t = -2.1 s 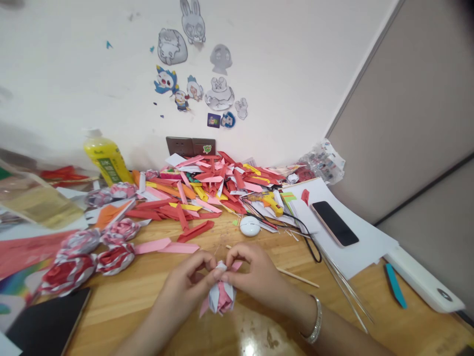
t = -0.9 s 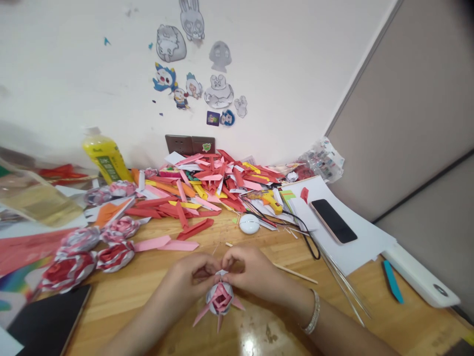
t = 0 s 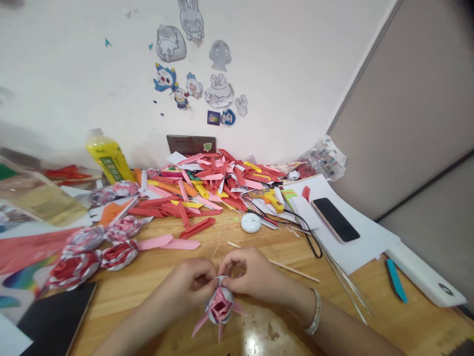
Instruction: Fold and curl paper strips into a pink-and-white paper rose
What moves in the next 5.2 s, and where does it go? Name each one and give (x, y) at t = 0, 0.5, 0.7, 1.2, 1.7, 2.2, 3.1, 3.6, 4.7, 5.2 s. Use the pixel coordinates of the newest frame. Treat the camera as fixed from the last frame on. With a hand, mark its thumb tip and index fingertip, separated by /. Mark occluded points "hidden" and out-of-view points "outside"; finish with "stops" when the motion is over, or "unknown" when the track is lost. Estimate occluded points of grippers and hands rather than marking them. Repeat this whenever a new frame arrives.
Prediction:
pink-and-white paper rose: (220, 303) (221, 300) (222, 296) (221, 292) (220, 295) (220, 291) (222, 262) (217, 260) (220, 263) (222, 265)
wooden stick: (273, 262) (273, 262) (273, 262) (273, 262) (273, 262) (273, 262) (272, 258) (265, 246) (269, 244) (272, 248)
left hand: (221, 284)/(213, 296) (226, 271)/(218, 279) (227, 265)/(214, 276) (225, 259)/(212, 273) (228, 261)/(212, 274) (226, 259)/(210, 274) (228, 267)/(224, 245) (222, 266)/(216, 246) (220, 264)/(224, 246) (219, 266)/(224, 245)
right hand: (222, 286)/(216, 282) (220, 280)/(213, 281) (219, 278)/(211, 282) (219, 276)/(211, 284) (218, 292)/(215, 298) (218, 288)/(211, 294) (250, 244)/(249, 241) (248, 238)/(240, 238) (227, 253)/(234, 259) (229, 253)/(236, 261)

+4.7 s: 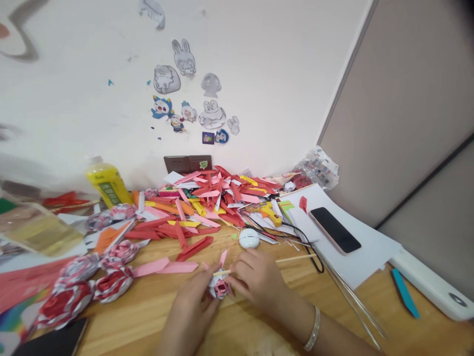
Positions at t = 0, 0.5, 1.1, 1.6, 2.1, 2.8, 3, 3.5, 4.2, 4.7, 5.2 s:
wooden stick: (267, 263) (270, 267) (273, 272) (272, 277) (272, 278) (274, 279) (270, 268) (267, 268) stops
left hand: (219, 287)/(223, 266) (219, 289)/(223, 265) (223, 289)/(225, 266) (225, 289)/(226, 265) (226, 292)/(225, 265) (228, 293)/(227, 264) (226, 291)/(226, 266) stops
right hand: (225, 274)/(234, 280) (227, 274)/(235, 283) (227, 280)/(224, 279) (228, 278)/(232, 285) (226, 280)/(233, 284) (230, 281)/(233, 282) stops

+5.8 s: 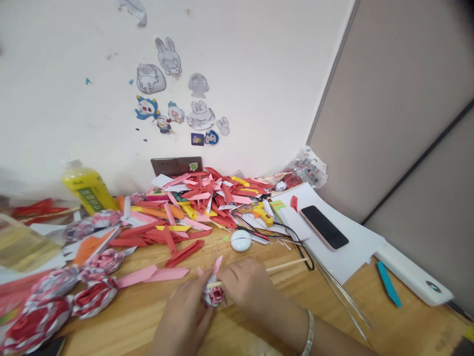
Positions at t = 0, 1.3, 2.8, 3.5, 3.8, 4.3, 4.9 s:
left hand: (216, 295)/(215, 271) (216, 299)/(215, 272) (216, 297)/(218, 267) (216, 297)/(219, 267) (216, 296)/(218, 268) (216, 295)/(217, 275) (216, 297)/(220, 284)

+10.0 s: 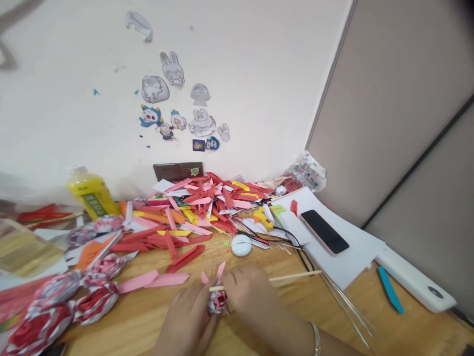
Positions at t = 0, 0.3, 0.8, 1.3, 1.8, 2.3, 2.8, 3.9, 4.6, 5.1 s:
pink-and-white paper rose: (217, 301) (217, 300) (217, 301) (217, 300) (217, 300) (217, 300) (217, 300) (221, 300) (212, 292) (213, 293)
wooden stick: (265, 281) (265, 280) (265, 279) (264, 280) (264, 280) (265, 280) (265, 280) (266, 283) (261, 267) (263, 268)
right hand: (228, 280)/(227, 287) (227, 280)/(226, 287) (227, 280)/(226, 287) (226, 283)/(227, 289) (225, 282)/(228, 287) (226, 280)/(226, 286) (227, 283)/(227, 289) (227, 272)/(223, 276) (216, 282)/(223, 275) (219, 280)/(225, 281)

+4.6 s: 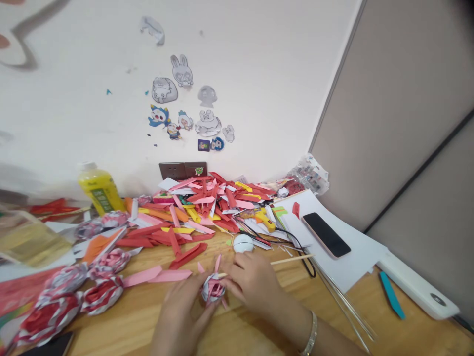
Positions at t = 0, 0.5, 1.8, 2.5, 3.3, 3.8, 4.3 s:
pink-and-white paper rose: (214, 289) (215, 290) (217, 292) (219, 293) (217, 291) (222, 290) (220, 308)
wooden stick: (262, 266) (265, 267) (270, 275) (267, 272) (268, 269) (287, 269) hidden
pale blue round glue tape dispenser: (243, 244) (243, 244) (243, 244) (243, 244) (243, 244) (241, 249) (214, 290)
left hand: (219, 294)/(215, 278) (220, 296)/(217, 279) (220, 298)/(219, 281) (221, 300)/(221, 281) (219, 299)/(220, 280) (219, 296)/(216, 277) (206, 297)/(209, 276)
right hand: (218, 280)/(225, 272) (221, 278)/(227, 279) (226, 281)/(228, 284) (223, 282)/(228, 284) (221, 282)/(226, 270) (241, 258)/(242, 243) (220, 298)/(212, 278)

